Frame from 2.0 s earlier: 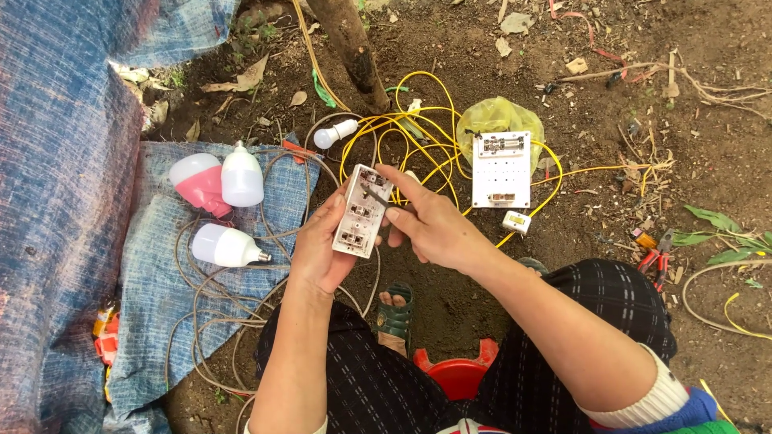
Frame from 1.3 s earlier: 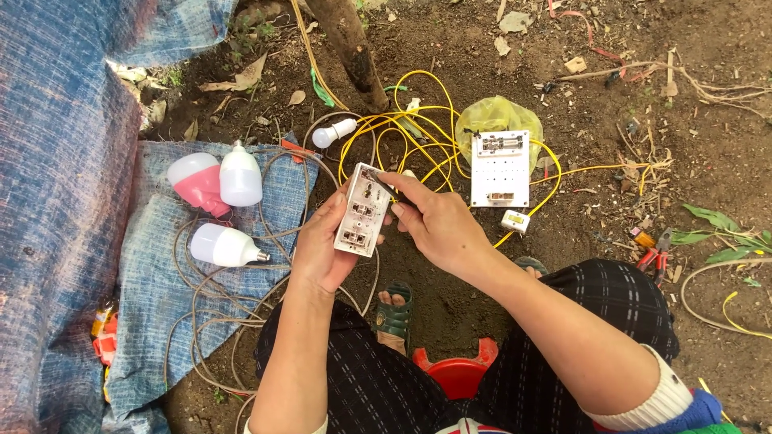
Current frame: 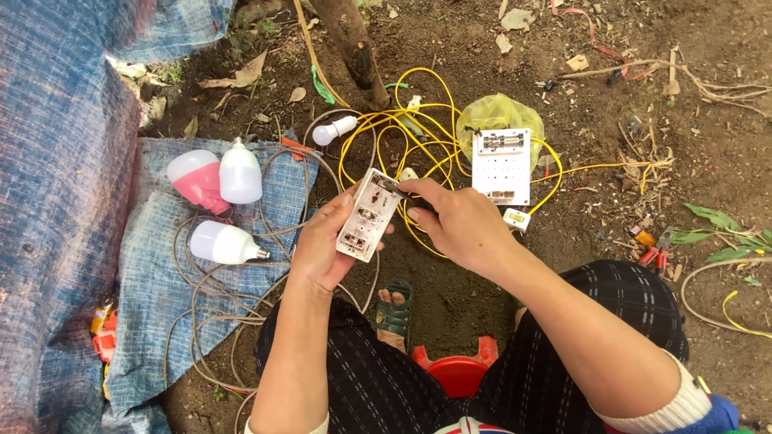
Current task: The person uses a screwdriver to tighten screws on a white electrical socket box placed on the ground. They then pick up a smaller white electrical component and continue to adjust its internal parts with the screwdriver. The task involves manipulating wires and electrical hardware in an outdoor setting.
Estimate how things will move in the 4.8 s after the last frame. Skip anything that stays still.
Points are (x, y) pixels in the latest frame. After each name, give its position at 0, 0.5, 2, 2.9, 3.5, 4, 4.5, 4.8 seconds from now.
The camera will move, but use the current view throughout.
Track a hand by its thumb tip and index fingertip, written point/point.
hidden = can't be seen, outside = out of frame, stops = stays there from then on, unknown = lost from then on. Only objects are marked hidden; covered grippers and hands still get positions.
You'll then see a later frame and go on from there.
small white electrical socket component: (368, 215) (386, 219) (382, 216) (375, 201) (394, 203) (391, 208) (394, 203) (405, 204)
black-handled screwdriver: (408, 195) (409, 198) (402, 219) (425, 194) (427, 228) (507, 223) (431, 196) (442, 187)
left hand: (352, 196)/(373, 181) (375, 207)/(383, 186) (366, 202)/(379, 186) (349, 186)/(374, 168) (366, 188)/(388, 174) (366, 193)/(386, 183) (369, 183)/(396, 173) (387, 192)/(399, 176)
right hand: (417, 211)/(405, 186) (420, 213)/(412, 195) (406, 223)/(394, 211) (442, 177)/(422, 177) (400, 230)/(409, 192) (401, 228)/(397, 210) (432, 198)/(437, 199) (424, 198)/(432, 161)

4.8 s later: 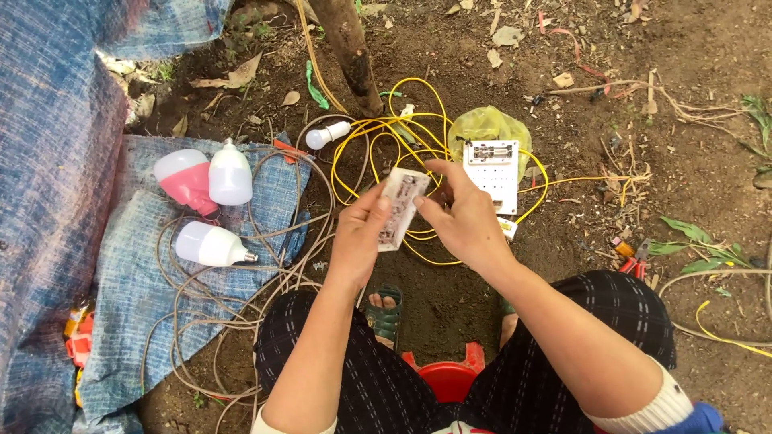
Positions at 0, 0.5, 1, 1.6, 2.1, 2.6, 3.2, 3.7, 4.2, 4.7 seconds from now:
small white electrical socket component: (399, 209) (404, 202) (411, 194) (409, 203) (402, 214) (392, 211) (393, 212) (397, 209) (400, 204) (391, 199)
black-handled screwdriver: (437, 193) hidden hidden hidden hidden hidden (500, 224) (504, 212) (508, 210) (487, 212)
left hand: (382, 196)/(394, 181) (397, 199)/(395, 178) (400, 197)/(398, 173) (400, 199)/(404, 181) (388, 201)/(397, 187) (379, 202)/(387, 184) (382, 202)/(388, 184) (383, 192)/(394, 179) (391, 189)/(401, 176) (379, 184)/(391, 179)
right hand: (419, 203)/(427, 167) (409, 198)/(410, 174) (404, 216)/(409, 190) (414, 206)/(416, 221) (405, 205)/(417, 210) (420, 222)/(416, 192) (427, 230)/(403, 209) (427, 212)/(405, 193) (429, 211)/(411, 197) (423, 223)/(406, 226)

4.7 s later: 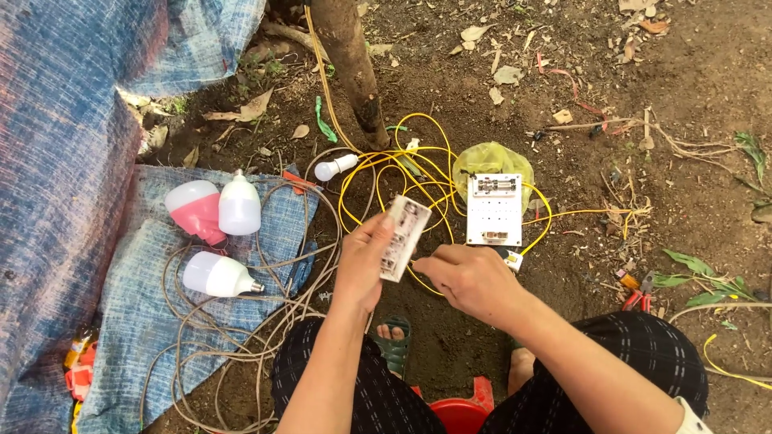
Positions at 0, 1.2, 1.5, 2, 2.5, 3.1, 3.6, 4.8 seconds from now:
small white electrical socket component: (402, 237) (398, 232) (400, 234) (407, 235) (395, 234) (406, 239) (400, 241) (415, 271)
black-handled screwdriver: (497, 252) hidden hidden hidden (485, 251) (505, 250) (433, 238) hidden
left hand: (391, 223)/(402, 217) (380, 214)/(391, 203) (380, 216)/(395, 208) (388, 217)/(405, 208) (373, 221)/(394, 214) (401, 224)/(406, 211) (384, 227)/(394, 215) (394, 254)/(415, 242)
right hand: (434, 262)/(417, 265) (427, 259)/(400, 243) (418, 261)/(393, 237) (416, 256)/(396, 246) (412, 267)/(411, 269) (437, 255)/(416, 238) (427, 251)/(433, 253) (458, 270)/(454, 258)

